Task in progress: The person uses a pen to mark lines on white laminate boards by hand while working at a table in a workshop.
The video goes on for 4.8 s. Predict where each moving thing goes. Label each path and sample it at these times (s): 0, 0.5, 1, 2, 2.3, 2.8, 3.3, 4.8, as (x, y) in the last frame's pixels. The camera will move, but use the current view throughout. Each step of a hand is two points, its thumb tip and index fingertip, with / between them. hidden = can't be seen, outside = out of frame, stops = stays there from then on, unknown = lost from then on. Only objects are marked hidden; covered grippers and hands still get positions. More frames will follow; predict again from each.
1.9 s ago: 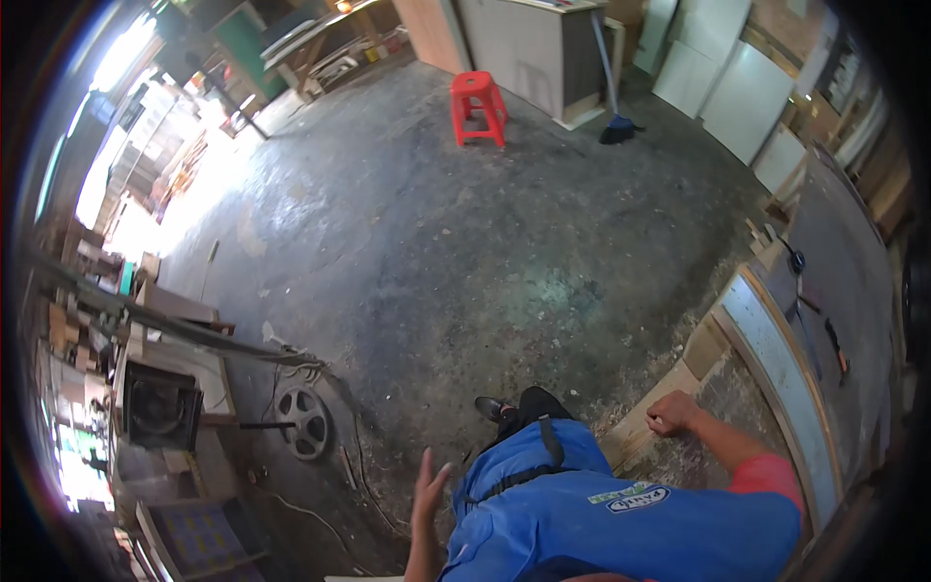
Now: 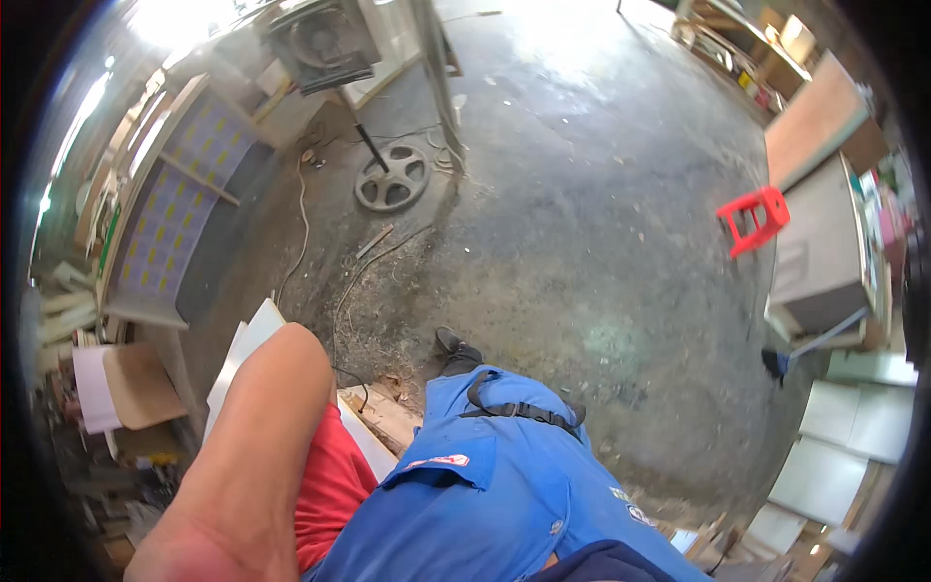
black pen: hidden hidden (310, 253) (273, 306) (266, 355) (231, 393) (219, 391) (230, 375)
right hand: (574, 484)/(576, 491) (545, 311)/(548, 319) (305, 266)/(307, 278) (266, 303)/(275, 309) (265, 357)/(264, 362) (230, 399)/(227, 403) (217, 398)/(218, 400) (232, 379)/(229, 380)

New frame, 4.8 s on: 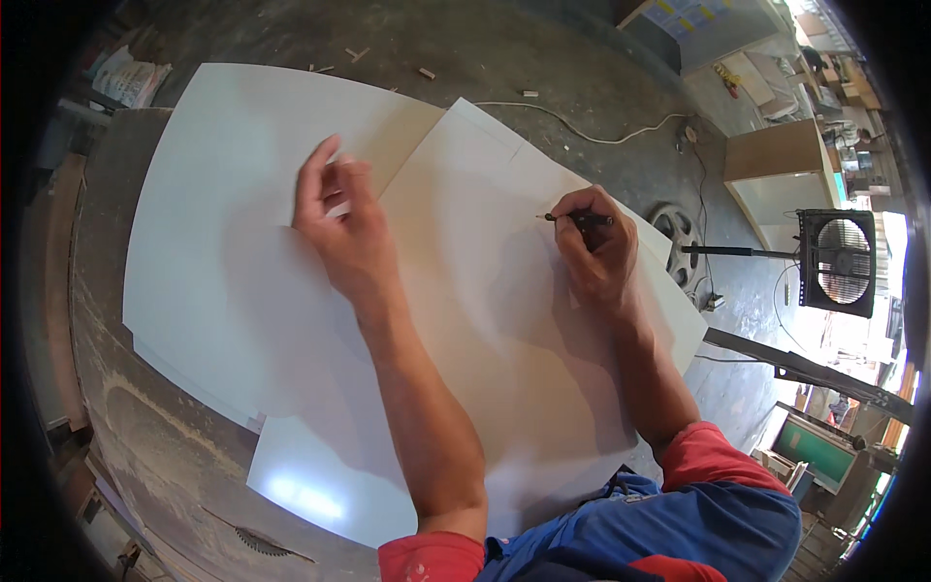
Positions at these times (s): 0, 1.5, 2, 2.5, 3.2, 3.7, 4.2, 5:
black pen: (576, 218) (570, 227) (576, 223) (585, 224) (608, 199) (596, 200) (594, 205) (583, 215)
left hand: (353, 154)/(348, 136) (368, 151)/(367, 137) stops
right hand: (561, 216)/(559, 207) (554, 229)/(554, 222) (560, 226)/(559, 220) (564, 223)/(565, 217) (594, 198)/(591, 190) (585, 200)/(580, 192) (581, 206)/(579, 195) (567, 219)/(567, 208)

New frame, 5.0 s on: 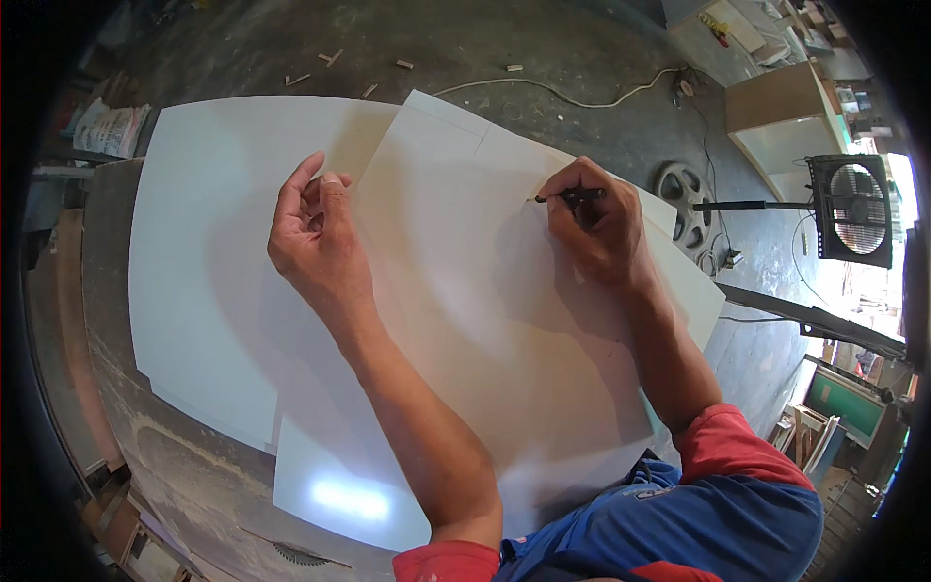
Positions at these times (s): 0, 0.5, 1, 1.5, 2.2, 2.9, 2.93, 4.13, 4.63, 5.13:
black pen: (570, 195) (571, 189) (571, 194) (574, 187) (577, 183) (589, 177) stops
right hand: (553, 202)/(551, 190) (554, 196)/(553, 187) (557, 202)/(555, 193) (557, 194)/(555, 185) (557, 187)/(556, 178) (572, 178)/(575, 173) (572, 179)/(574, 173) (565, 177)/(565, 164) stops

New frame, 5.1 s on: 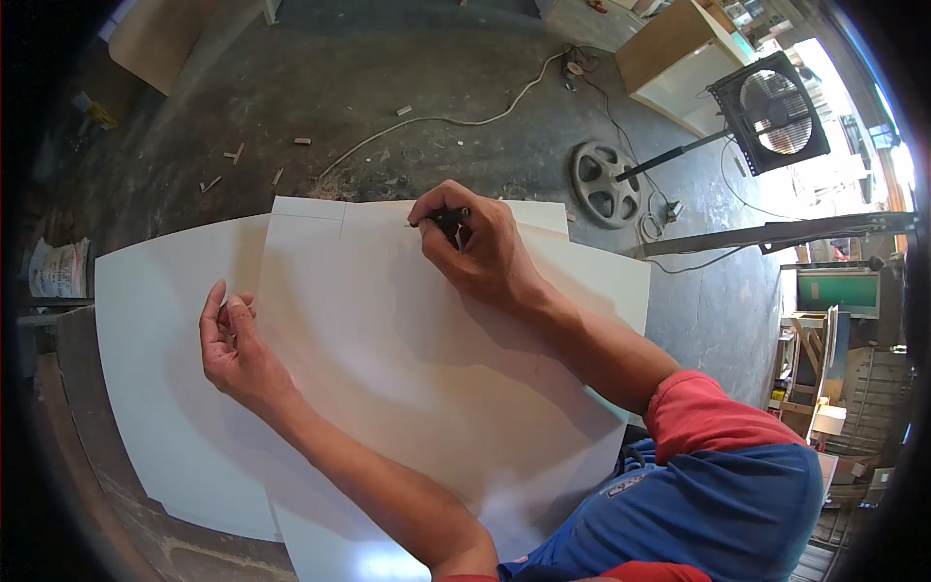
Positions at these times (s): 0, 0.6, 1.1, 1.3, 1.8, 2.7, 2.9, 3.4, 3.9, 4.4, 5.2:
black pen: (442, 217) (446, 216) (461, 214) (446, 219) (442, 221) (450, 218) (446, 215) (444, 218) (446, 216) (465, 202) (452, 215)
right hand: (430, 223)/(423, 216) (433, 226)/(429, 214) (440, 218)/(437, 212) (434, 226)/(430, 221) (431, 228)/(427, 223) (432, 224)/(430, 219) (432, 221)/(432, 216) (430, 228)/(429, 218) (431, 223)/(434, 214) stops

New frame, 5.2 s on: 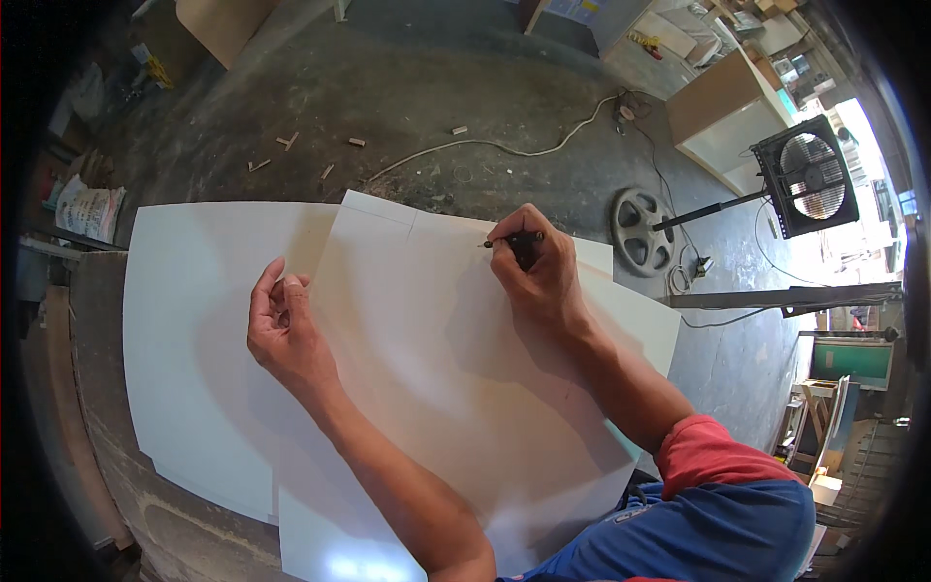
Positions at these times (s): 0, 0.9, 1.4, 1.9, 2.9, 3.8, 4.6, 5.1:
black pen: (514, 240) (513, 241) (539, 225) (549, 245) (614, 399) (518, 301) (513, 296) (506, 299)
right hand: (499, 243)/(502, 237) (497, 245)/(501, 239) (527, 210)/(506, 211) unknown

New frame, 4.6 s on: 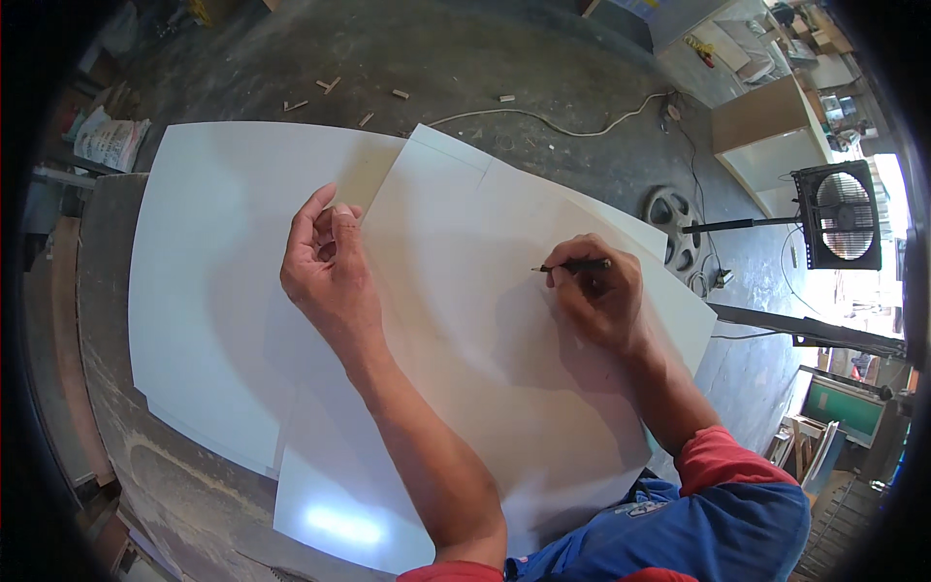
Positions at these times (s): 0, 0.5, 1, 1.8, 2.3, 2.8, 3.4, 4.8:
black pen: (575, 265) (567, 266) (568, 266) (572, 261) (573, 258) (590, 253) (589, 250) (579, 257)
right hand: (561, 269)/(558, 258) (549, 272)/(545, 258) (551, 268)/(550, 256) (555, 266)/(556, 255) (559, 264)/(555, 254) (571, 258)/(572, 253) (572, 253)/(570, 248) (557, 260)/(554, 250)

